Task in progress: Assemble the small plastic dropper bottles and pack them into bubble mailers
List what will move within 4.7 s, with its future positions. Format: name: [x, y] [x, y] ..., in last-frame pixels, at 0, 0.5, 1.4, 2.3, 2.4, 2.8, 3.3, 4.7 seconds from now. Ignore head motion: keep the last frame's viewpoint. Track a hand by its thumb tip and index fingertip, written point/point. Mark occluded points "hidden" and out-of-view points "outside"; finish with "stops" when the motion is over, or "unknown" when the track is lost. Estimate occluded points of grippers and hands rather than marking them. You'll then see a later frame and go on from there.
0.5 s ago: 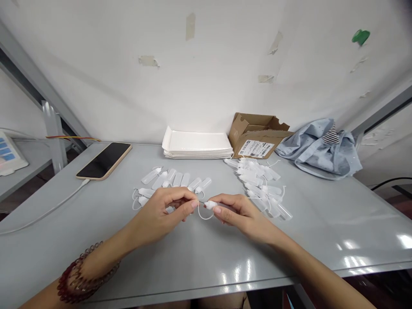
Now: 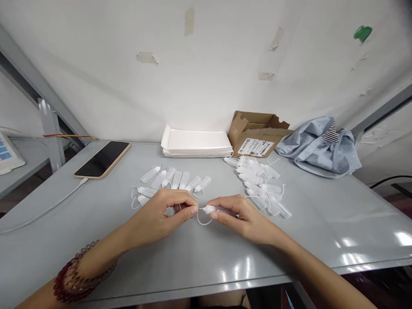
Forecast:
small translucent dropper bottle with tethered cap: [214, 210] [215, 213] [208, 192] [203, 182] stops
small translucent dropper bottle with tethered cap: hidden hidden hidden hidden hidden [249, 177] [227, 180] [209, 208]
left hand: [197, 207]/[195, 222] [197, 213]/[195, 227] [180, 180]/[182, 187] [170, 170]/[173, 176] [170, 170]/[173, 177] [176, 175]/[178, 180] [180, 178]/[181, 184] [191, 195]/[196, 197]
right hand: [212, 214]/[203, 218] [208, 220]/[202, 222] [208, 186]/[214, 193] [227, 166]/[223, 166] [243, 167]/[242, 168] [249, 178]/[249, 178] [229, 181]/[228, 178] [212, 209]/[205, 210]

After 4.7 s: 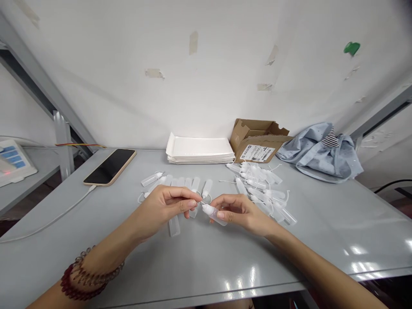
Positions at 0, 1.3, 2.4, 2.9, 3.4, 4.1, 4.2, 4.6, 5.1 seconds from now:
small translucent dropper bottle with tethered cap: [214, 214] [217, 209] [226, 198] [214, 194] [201, 189] [199, 186] stops
small translucent dropper bottle with tethered cap: [241, 186] [241, 186] [241, 186] [241, 186] [241, 186] [241, 186] [242, 185] [237, 185] [224, 185]
left hand: [197, 201]/[202, 203] [198, 205]/[200, 210] [213, 218]/[212, 220] [191, 185]/[192, 191] [175, 174]/[177, 177] [179, 176]/[180, 181] [181, 178]/[182, 182] [186, 181]/[186, 186] [198, 192]/[197, 185]
right hand: [217, 215]/[210, 216] [215, 212]/[210, 211] [222, 193]/[219, 197] [210, 182]/[217, 193] [197, 180]/[201, 177] [243, 182]/[245, 184] [241, 185]/[244, 186] [235, 188]/[237, 190] [219, 191]/[221, 188]

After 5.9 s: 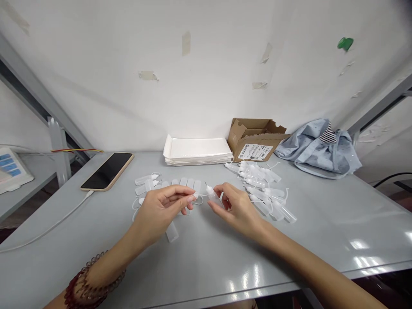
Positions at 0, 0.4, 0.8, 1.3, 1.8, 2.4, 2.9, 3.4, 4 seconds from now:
small translucent dropper bottle with tethered cap: [214, 197] [210, 207] stops
left hand: [195, 196]/[196, 196] [193, 193]/[192, 198] [193, 194]/[193, 200] stops
right hand: [212, 202]/[214, 197] [208, 212]/[207, 203] [207, 214]/[207, 204] [207, 214]/[206, 205] [208, 214]/[205, 205] [208, 215]/[204, 204] stops

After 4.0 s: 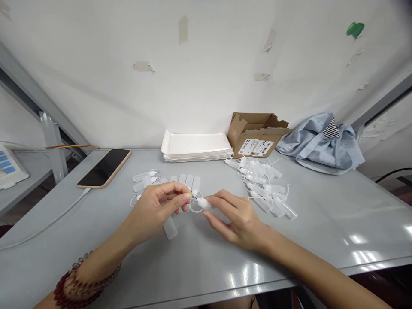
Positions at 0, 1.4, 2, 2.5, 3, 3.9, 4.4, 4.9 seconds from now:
small translucent dropper bottle with tethered cap: [208, 206] [206, 209] [204, 196] [205, 192] [201, 188] stops
small translucent dropper bottle with tethered cap: [232, 163] [232, 163] [232, 163] [232, 163] [232, 163] [233, 166] [234, 168] [228, 170]
left hand: [191, 193]/[192, 201] [191, 200]/[192, 210] [194, 207]/[198, 209] [194, 203]/[198, 204] [188, 197]/[193, 189] [184, 195]/[189, 181] [185, 194]/[189, 180] [189, 195]/[191, 181]
right hand: [209, 214]/[203, 202] [208, 217]/[203, 212] [213, 199]/[205, 192] [214, 192]/[203, 191] [210, 192]/[200, 184] [231, 170]/[226, 165] [233, 171]/[230, 173] [228, 169]/[227, 167]

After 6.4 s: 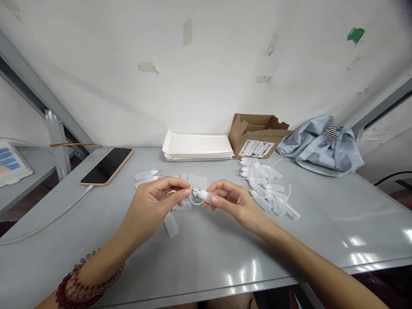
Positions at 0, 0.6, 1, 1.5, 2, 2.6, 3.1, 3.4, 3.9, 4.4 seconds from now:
small translucent dropper bottle with tethered cap: [211, 198] [211, 199] [211, 199] [210, 201] [209, 203] [207, 200] [176, 195] stops
left hand: [190, 190]/[191, 188] [192, 191]/[191, 190] [192, 194]/[192, 196] [192, 196]/[193, 201] [192, 198]/[194, 205] [194, 194]/[195, 202] [165, 188]/[159, 200] [161, 182]/[150, 196] [171, 179]/[166, 189] [173, 180]/[170, 187]
right hand: [211, 198]/[207, 195] [210, 199]/[208, 197] [210, 199]/[207, 197] [208, 200]/[205, 199] [207, 201]/[204, 202] [205, 201]/[203, 198] [224, 177]/[224, 177] [237, 168]/[236, 171] [253, 171]/[242, 169] [248, 167]/[240, 170]

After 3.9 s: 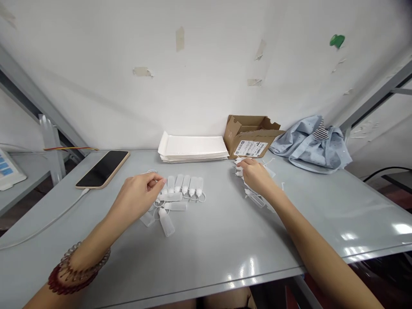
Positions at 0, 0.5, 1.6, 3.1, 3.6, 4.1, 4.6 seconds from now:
small translucent dropper bottle with tethered cap: [243, 170] [240, 173] [211, 200] [215, 219] [215, 220] [216, 220] [218, 222]
left hand: [166, 180]/[162, 190] [168, 180]/[166, 188] [195, 203]/[196, 210] [193, 201]/[196, 208] [193, 204]/[198, 211] [194, 206]/[198, 213] [194, 209]/[201, 217]
right hand: [248, 171]/[237, 168] [242, 167]/[235, 170] [206, 200]/[202, 198] [205, 211]/[194, 203] [203, 212]/[194, 204] stops

